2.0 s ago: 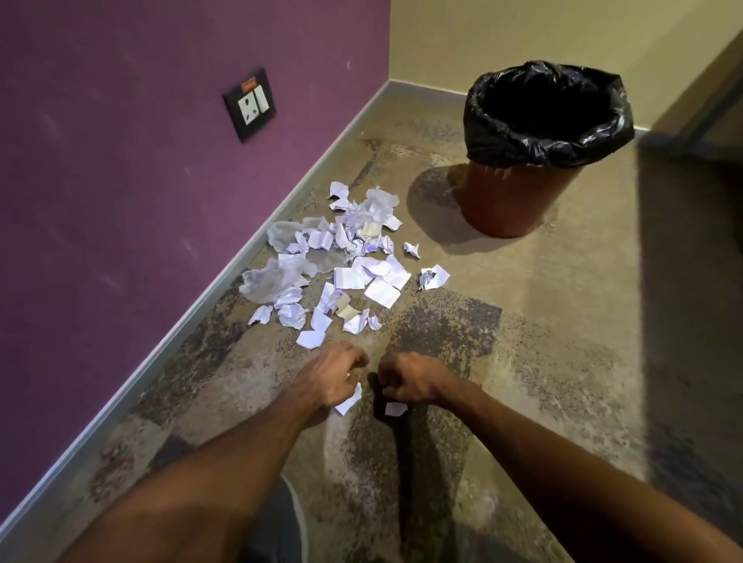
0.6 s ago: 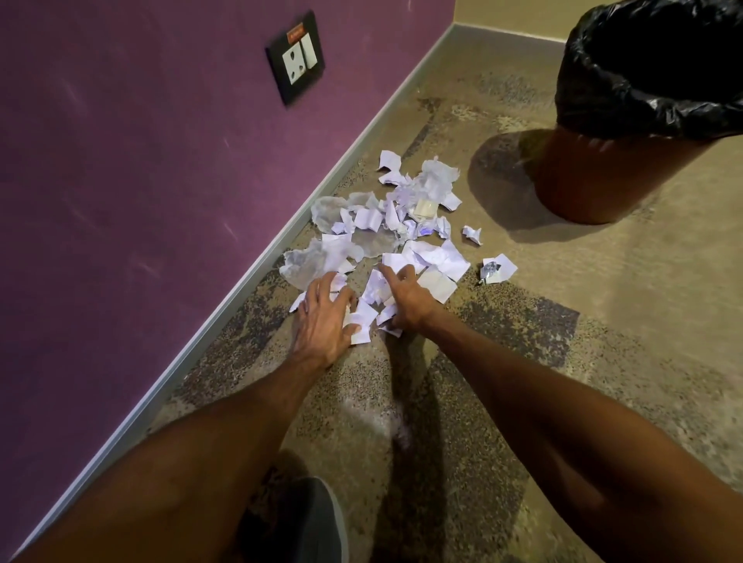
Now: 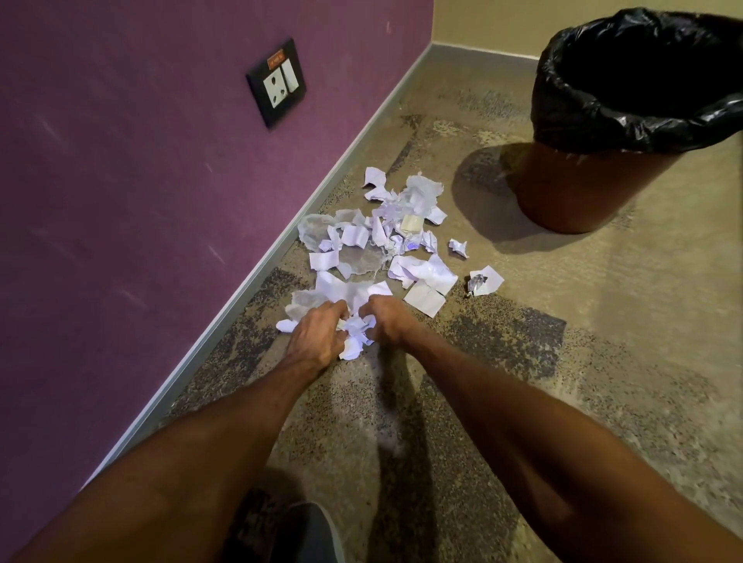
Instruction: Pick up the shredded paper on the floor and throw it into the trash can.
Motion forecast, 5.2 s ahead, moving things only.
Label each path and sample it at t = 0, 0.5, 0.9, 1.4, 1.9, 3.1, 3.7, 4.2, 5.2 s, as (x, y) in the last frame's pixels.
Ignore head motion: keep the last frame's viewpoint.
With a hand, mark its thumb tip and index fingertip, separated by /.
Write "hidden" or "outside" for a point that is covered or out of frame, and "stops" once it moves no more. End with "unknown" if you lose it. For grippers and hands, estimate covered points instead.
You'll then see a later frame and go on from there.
large bunch of paper scraps: (348, 311) (415, 263) (568, 124) (707, 37) (640, 106) hidden hidden hidden hidden
handful of paper scraps: (409, 269) (409, 269) (409, 269) (409, 269) (409, 269) (400, 274) (390, 278) (470, 208) (606, 106)
handful of paper scraps: (432, 290) (432, 290) (432, 290) (432, 290) (432, 290) (424, 290) (429, 288) (518, 199) (645, 108)
left hand: (343, 330)/(344, 317) (387, 265)/(392, 250) (527, 135)/(537, 116) (686, 47)/(680, 22) (643, 75)/(645, 70) (395, 313)/(414, 252) (393, 289)/(384, 285) (467, 228)/(458, 220) (654, 85)/(639, 40)
right hand: (370, 332)/(365, 315) (446, 271)/(450, 264) (593, 156)/(600, 150) (726, 54)/(732, 52) (699, 68)/(690, 62) (411, 312)/(431, 251) (432, 287)/(430, 279) (521, 212)/(534, 212) (683, 41)/(671, 47)

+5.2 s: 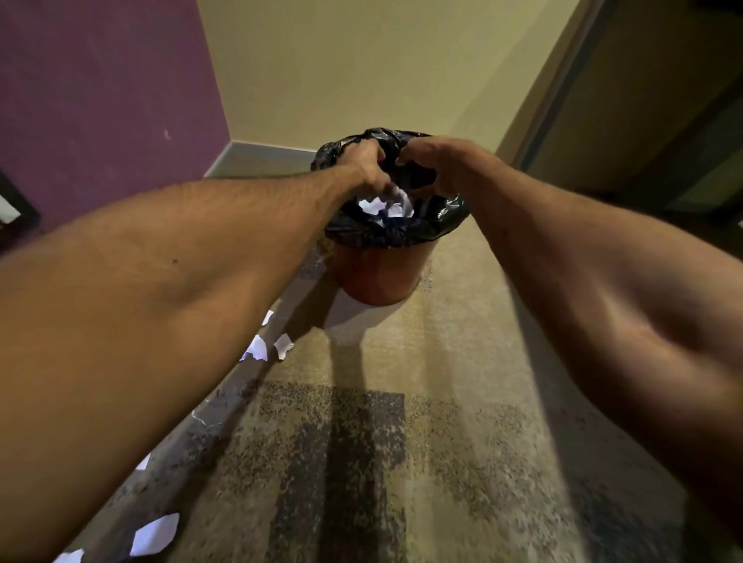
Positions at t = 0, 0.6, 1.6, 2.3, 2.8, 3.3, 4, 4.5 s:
bunch of crumpled paper scraps: hidden hidden (208, 296) (213, 311) (215, 270) (297, 158) (405, 176) hidden
left hand: (398, 191)/(378, 156) (305, 186)/(313, 173) (199, 317)/(186, 259) (186, 317)/(194, 316) (176, 282)/(181, 277) (248, 176)/(248, 172) (378, 169)/(386, 161) (261, 176)/(266, 165)
right hand: (402, 162)/(397, 164) (341, 165)/(330, 152) (226, 313)/(237, 259) (242, 311)/(232, 302) (242, 259)/(243, 243) (325, 151)/(326, 130) (414, 160)/(418, 149) (288, 126)/(283, 124)

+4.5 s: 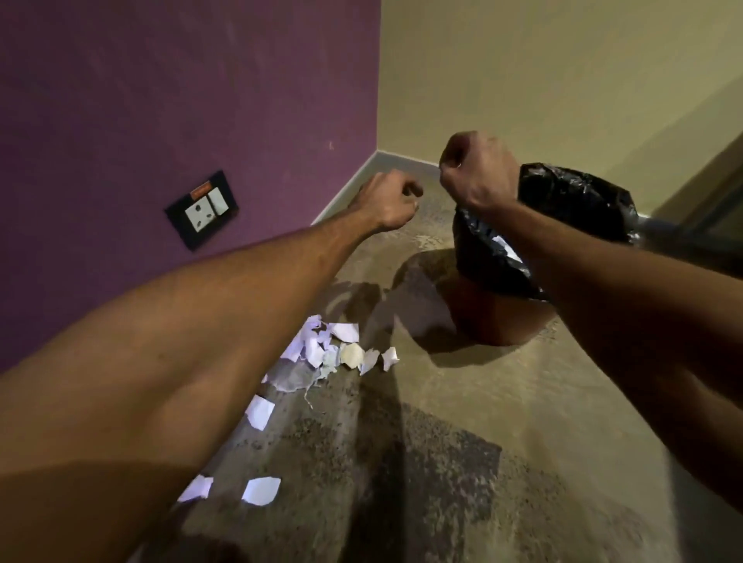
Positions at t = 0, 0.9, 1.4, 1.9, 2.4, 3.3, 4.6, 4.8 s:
paper scraps with tissue: (296, 358) (283, 353) (283, 345) (290, 313) (416, 251) (526, 241) hidden hidden
handful of paper scraps: (331, 339) (314, 344) (338, 333) (351, 296) (462, 199) (561, 252) hidden hidden
white and beige paper scraps: (367, 359) (367, 359) (367, 359) (367, 359) (367, 359) (367, 359) (365, 373) (360, 378)
left hand: (413, 206)/(419, 194) (290, 375)/(286, 328) (286, 360)/(275, 341) (281, 320)/(276, 296) (400, 253)/(392, 246) (523, 221)/(531, 208) (339, 385)/(358, 351) (327, 383)/(350, 365)
right hand: (452, 165)/(447, 161) (302, 358)/(306, 330) (339, 350)/(339, 334) (352, 316)/(348, 289) (464, 228)/(458, 188) (576, 216)/(572, 189) (352, 388)/(362, 365) (359, 391)/(355, 369)

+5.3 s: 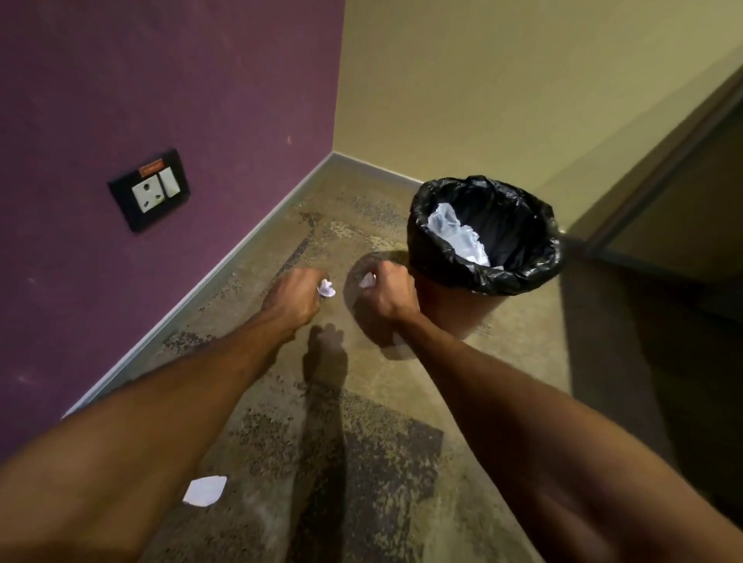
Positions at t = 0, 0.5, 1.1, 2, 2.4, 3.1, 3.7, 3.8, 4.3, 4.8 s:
small wad of paper scraps: (326, 288) (477, 186) hidden hidden hidden hidden hidden hidden hidden hidden
white and beige paper scraps: (368, 280) (506, 196) hidden hidden hidden hidden hidden hidden hidden hidden
white paper pieces: hidden hidden hidden (200, 386) (188, 389) (219, 413) (275, 331) (307, 302) (484, 209) hidden
small crumpled white paper: (125, 492) (125, 492) (125, 492) (125, 492) (139, 494) (212, 496) (230, 379) (259, 342) (465, 200) hidden
left hand: (324, 293)/(326, 295) (466, 193)/(476, 193) (471, 211)/(463, 191) (156, 463)/(152, 422) (137, 503)/(140, 481) (213, 504)/(216, 483) (228, 389)/(233, 380) (262, 355)/(262, 343) (463, 210)/(464, 196) (493, 218)/(484, 205)
right hand: (371, 282)/(367, 283) (508, 209)/(502, 197) (500, 206)/(490, 191) (201, 403)/(217, 363) (192, 413)/(191, 360) (212, 428)/(224, 413) (259, 347)/(280, 333) (297, 319)/(313, 309) (461, 215)/(482, 224) (498, 200)/(511, 223)

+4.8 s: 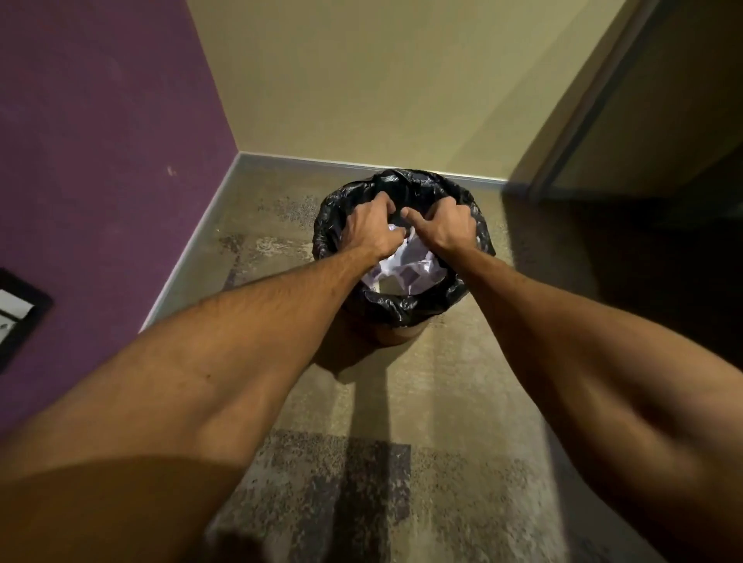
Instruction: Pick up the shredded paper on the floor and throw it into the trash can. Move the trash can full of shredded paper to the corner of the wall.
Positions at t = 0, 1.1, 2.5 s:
red trash can with black liner: (401, 258) (387, 244) (269, 153)
left hand: (404, 227)/(391, 214) (308, 209)/(290, 201) (203, 139)/(191, 140)
right hand: (404, 207)/(425, 224) (476, 224)/(480, 230) (314, 116)/(320, 114)

